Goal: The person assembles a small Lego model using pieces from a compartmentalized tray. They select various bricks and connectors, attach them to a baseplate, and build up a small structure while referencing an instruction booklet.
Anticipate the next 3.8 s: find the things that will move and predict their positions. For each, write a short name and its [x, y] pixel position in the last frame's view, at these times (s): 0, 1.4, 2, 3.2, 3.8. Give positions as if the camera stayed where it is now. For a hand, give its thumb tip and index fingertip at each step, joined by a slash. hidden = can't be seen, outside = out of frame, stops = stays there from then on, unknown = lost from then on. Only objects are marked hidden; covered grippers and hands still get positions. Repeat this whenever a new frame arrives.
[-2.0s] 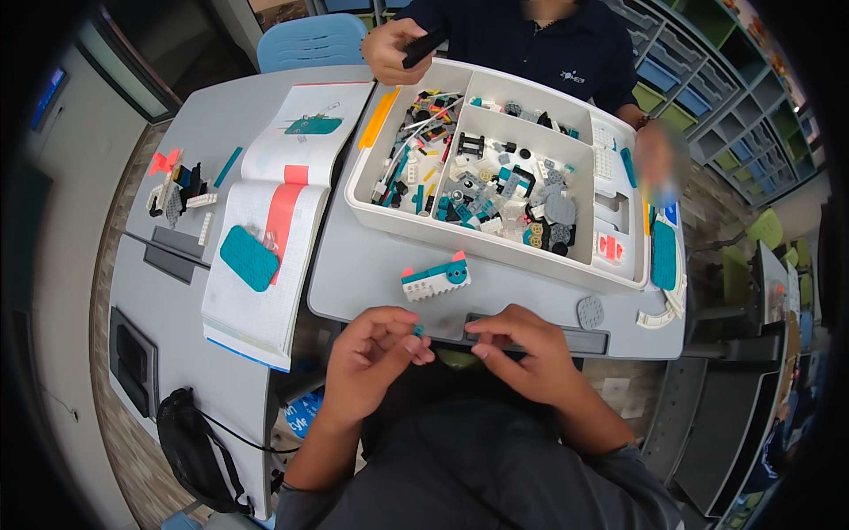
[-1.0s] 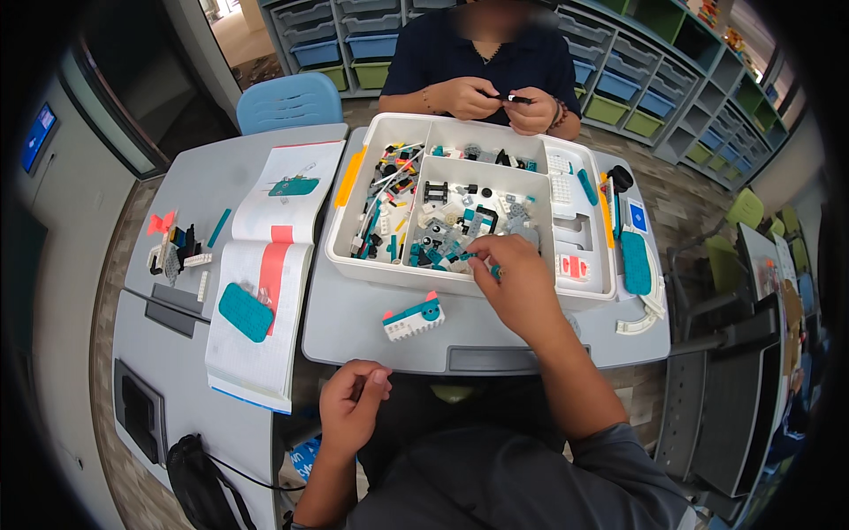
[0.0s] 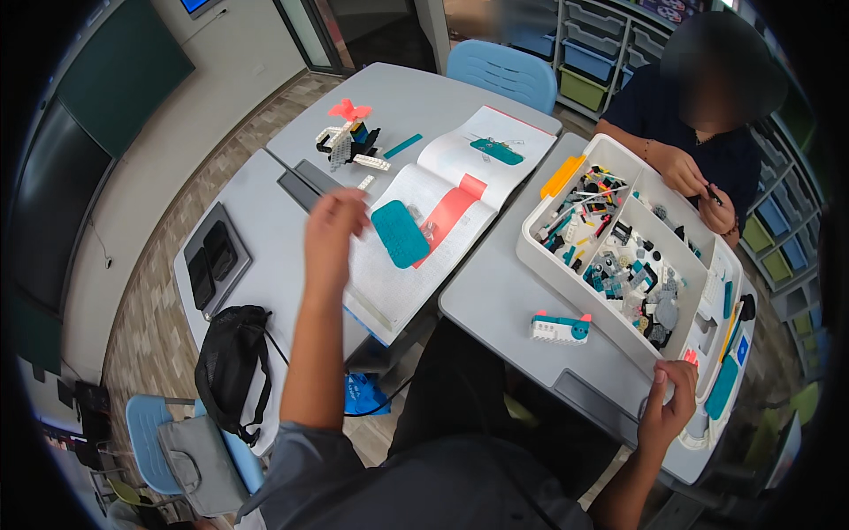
gray Lego wedge plate: [341, 151] [360, 134] [360, 132] [373, 174] [448, 178]
black and white Lego model with coral propeller: [350, 139] [373, 125] stops
left hand: [358, 204]/[367, 198] [330, 127]/[354, 125] [331, 136]/[349, 142] [371, 190]/[369, 177] [433, 195]/[445, 192]
right hand: [661, 372]/[662, 368] [648, 396]/[647, 392] [644, 397]/[643, 393] [613, 392]/[615, 384] [456, 195]/[464, 183]

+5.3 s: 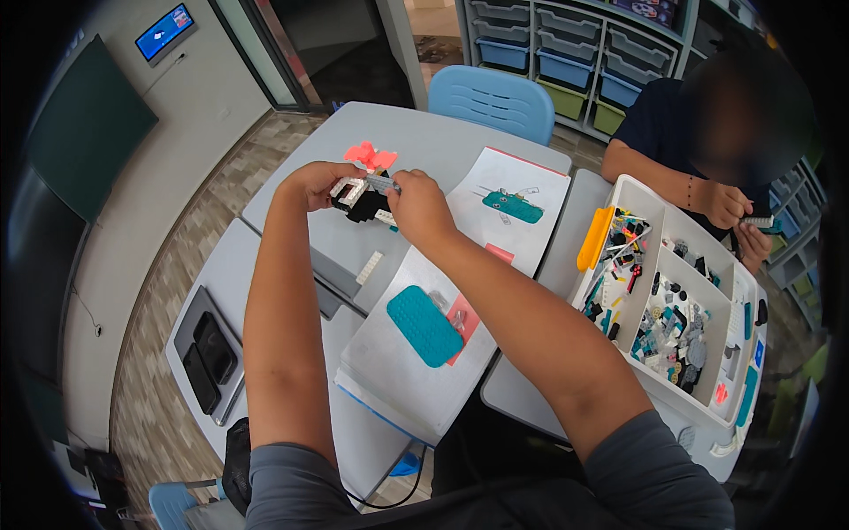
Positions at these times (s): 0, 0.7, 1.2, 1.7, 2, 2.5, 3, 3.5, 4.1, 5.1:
left hand: [364, 171]/[362, 175] [361, 163]/[362, 171] [317, 172]/[323, 193] [314, 228]/[329, 249] [432, 296]/[417, 314] [517, 376]/[523, 368] [513, 378]/[522, 367] [520, 378]/[530, 369] [548, 371]/[561, 362] [314, 190]/[304, 196]
right hand: [390, 191]/[395, 184] [403, 192]/[414, 175] [638, 413]/[635, 415] [611, 515]/[629, 514] [619, 483]/[629, 495] [612, 466]/[616, 467] [605, 467]/[610, 456] [609, 466]/[614, 455] [616, 463]/[617, 461] [618, 458]/[622, 465]

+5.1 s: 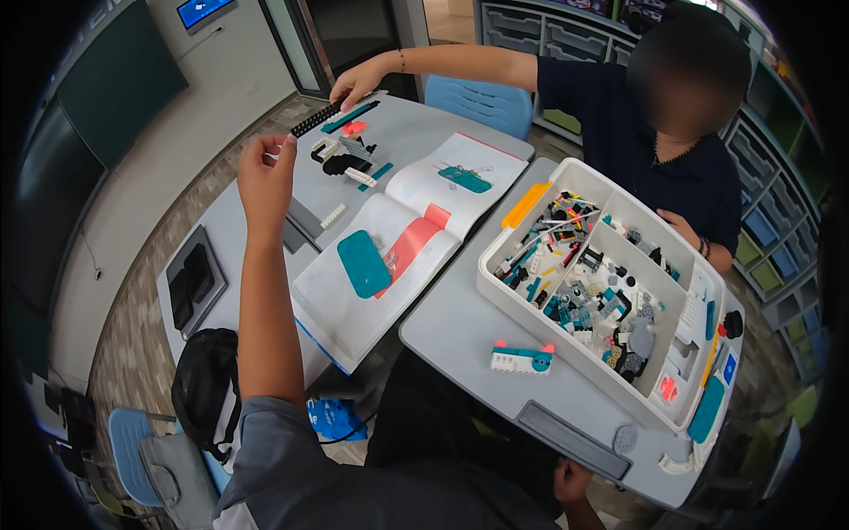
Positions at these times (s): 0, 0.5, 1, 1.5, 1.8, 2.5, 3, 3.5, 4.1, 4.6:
long black, teal and white Lego assembly: [334, 117] [343, 120] [341, 119] [329, 118] [311, 151] [320, 202] [323, 204] [327, 200] [312, 228] [339, 266]
left hand: [294, 138]/[287, 144] [333, 139]/[311, 136] [330, 138]/[317, 133] [312, 131]/[306, 119] [291, 176]/[283, 164] [308, 216]/[302, 205] [316, 208]/[307, 201] [324, 209]/[311, 204] [314, 233]/[316, 231] [325, 288]/[317, 278]
right hand: [560, 460]/[564, 469] [556, 466]/[560, 458] [554, 470]/[560, 457] [559, 469]/[561, 456] [559, 468]/[562, 455] [565, 463]/[564, 464] [562, 467]/[564, 456] [565, 461]/[564, 462] [548, 456]/[553, 460] [446, 464]/[451, 455]

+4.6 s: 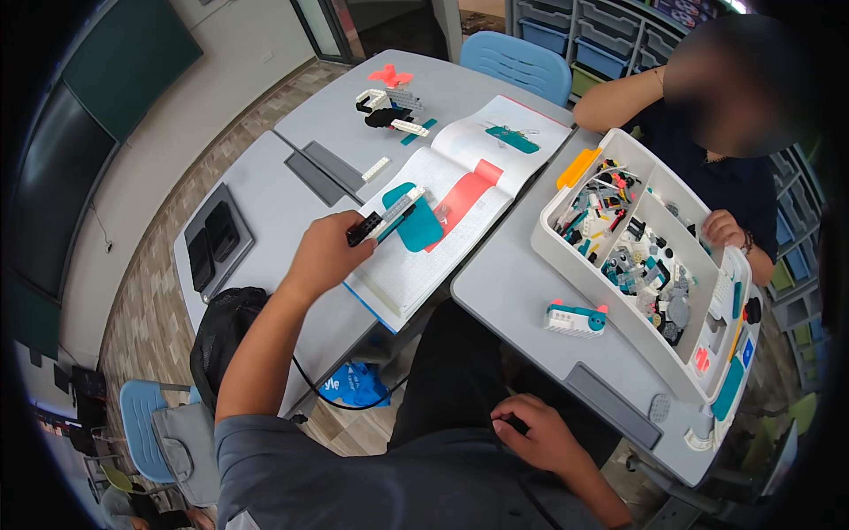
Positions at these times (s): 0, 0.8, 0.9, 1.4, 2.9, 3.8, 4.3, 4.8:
long black, teal and white Lego assembly: [386, 217] [558, 321] [543, 334] [553, 352] [581, 382] [585, 378] [587, 375] [588, 369]
long narrow teal Lego plate: [419, 131] [419, 131] [419, 131] [419, 131] [569, 311] [556, 322] [552, 318] [550, 317]
left hand: [369, 241]/[360, 230] [526, 388]/[537, 349] [510, 341]/[508, 310] [405, 148]/[402, 142] [583, 354]/[552, 336] [583, 353]/[545, 356] [586, 349]/[548, 348] [586, 342]/[547, 347]
right hand: [493, 428]/[497, 419] [556, 348]/[526, 326] [565, 338]/[531, 316] [552, 357]/[528, 341] [553, 404]/[559, 384] [569, 395]/[566, 374] [570, 392]/[573, 367] [572, 386]/[574, 363]

